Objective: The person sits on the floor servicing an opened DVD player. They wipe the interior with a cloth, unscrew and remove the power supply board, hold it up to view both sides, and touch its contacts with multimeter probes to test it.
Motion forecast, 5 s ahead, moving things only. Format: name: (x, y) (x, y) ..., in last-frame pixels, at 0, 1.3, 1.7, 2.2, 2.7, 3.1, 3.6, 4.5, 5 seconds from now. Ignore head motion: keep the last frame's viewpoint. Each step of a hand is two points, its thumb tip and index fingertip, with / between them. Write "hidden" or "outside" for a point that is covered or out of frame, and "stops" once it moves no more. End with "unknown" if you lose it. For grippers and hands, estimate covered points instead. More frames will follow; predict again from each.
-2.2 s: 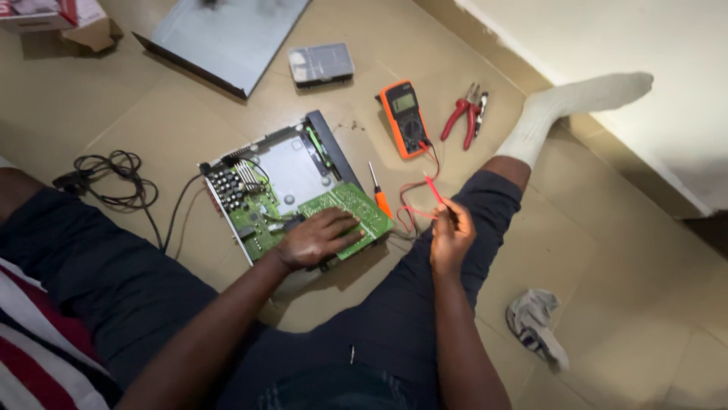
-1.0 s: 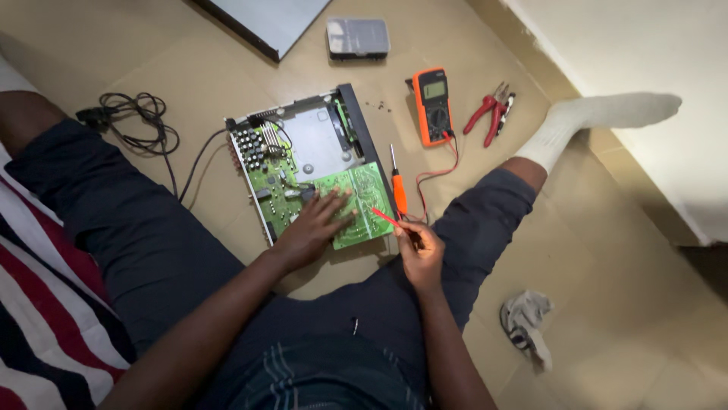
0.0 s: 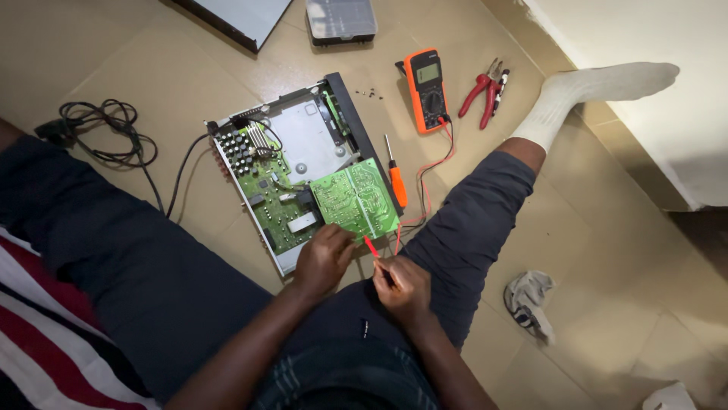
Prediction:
red multimeter probe: (373, 249) (350, 235) (352, 236) hidden hidden hidden hidden hidden hidden
black multimeter probe: (387, 276) (386, 247) (385, 247) stops
right hand: (377, 265)/(380, 261) (385, 250)/(384, 231) (378, 248)/(378, 226) (373, 251)/(375, 240) stops

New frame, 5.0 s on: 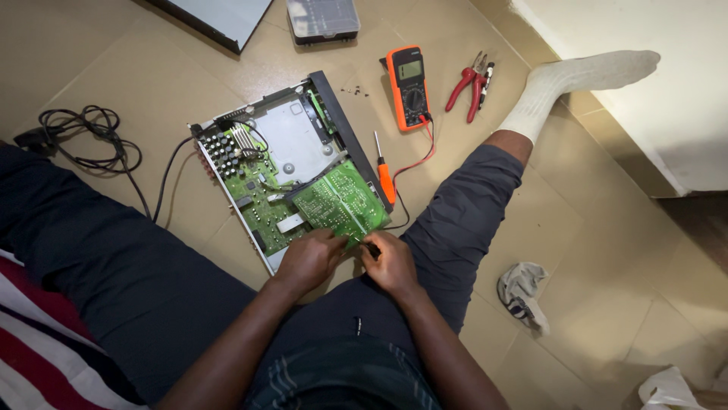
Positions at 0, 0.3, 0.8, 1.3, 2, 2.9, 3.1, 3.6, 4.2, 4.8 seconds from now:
black multimeter probe: (372, 248) (373, 247) (379, 243) (383, 234) (390, 215) (390, 220) stops
left hand: (348, 253)/(345, 241) (346, 254)/(345, 240) (345, 252)/(348, 237) (352, 246)/(355, 231) (360, 229)/(358, 213) (358, 227)/(358, 217) stops
right hand: (362, 250)/(366, 239) (363, 248)/(367, 238) (367, 242)/(372, 235) (372, 233)/(377, 225) (379, 214)/(382, 207) (386, 224)/(385, 211) (386, 226)/(385, 213) (381, 224)/(382, 214) stops

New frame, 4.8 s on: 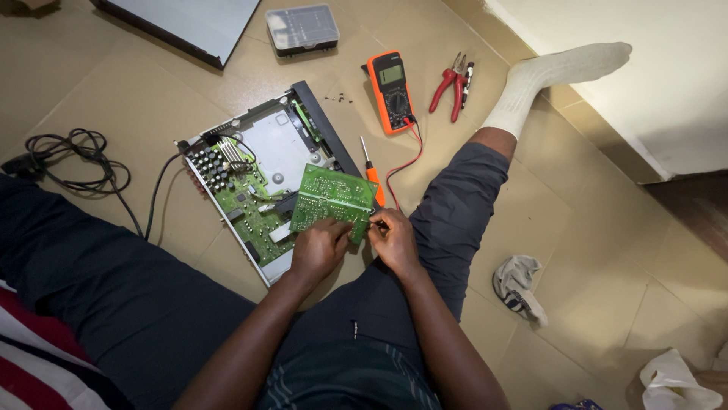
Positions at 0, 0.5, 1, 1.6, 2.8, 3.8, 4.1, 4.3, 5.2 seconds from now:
black multimeter probe: (380, 224) (383, 221) (383, 221) (381, 222) (400, 104) (413, 131) (417, 140) (420, 146) (393, 229)
right hand: (372, 228)/(374, 219) (375, 223)/(376, 215) (373, 224)/(375, 216) (373, 224)/(375, 216) (397, 106)/(402, 96) (392, 102)/(401, 106) (395, 106)/(406, 110) (410, 142)/(414, 150) (383, 227)/(387, 218)

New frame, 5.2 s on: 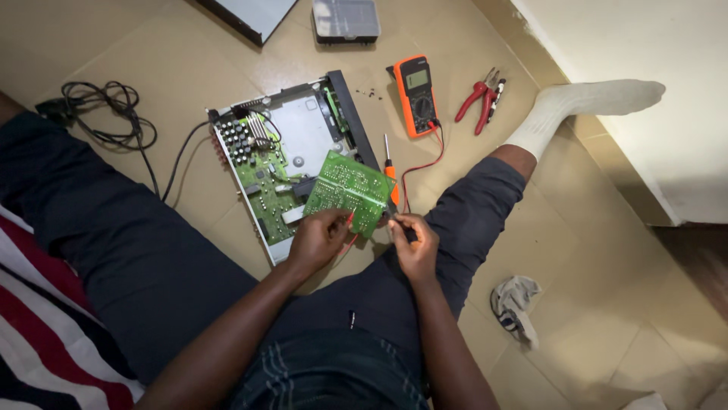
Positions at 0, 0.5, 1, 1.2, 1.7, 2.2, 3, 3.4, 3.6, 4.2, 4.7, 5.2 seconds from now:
black multimeter probe: (403, 227) (395, 223) (393, 223) (395, 223) (395, 223) (395, 224) (395, 222) (394, 224) (398, 230) (386, 221) stops
left hand: (348, 227)/(346, 212) (354, 226)/(353, 214) (354, 228)/(355, 217) (354, 229)/(355, 217) (355, 227)/(356, 218) (357, 227)/(355, 218) (358, 227)/(355, 216) (357, 227)/(355, 219) (352, 237)/(352, 226) (339, 230)/(339, 215) stops
right hand: (393, 224)/(398, 216) (386, 221)/(387, 214) (383, 223)/(384, 215) (384, 222)/(385, 214) (385, 220)/(386, 213) (385, 222)/(386, 215) (386, 221)/(387, 214) (386, 222)/(386, 215) (383, 225)/(385, 217) (373, 220)/(374, 213) stops

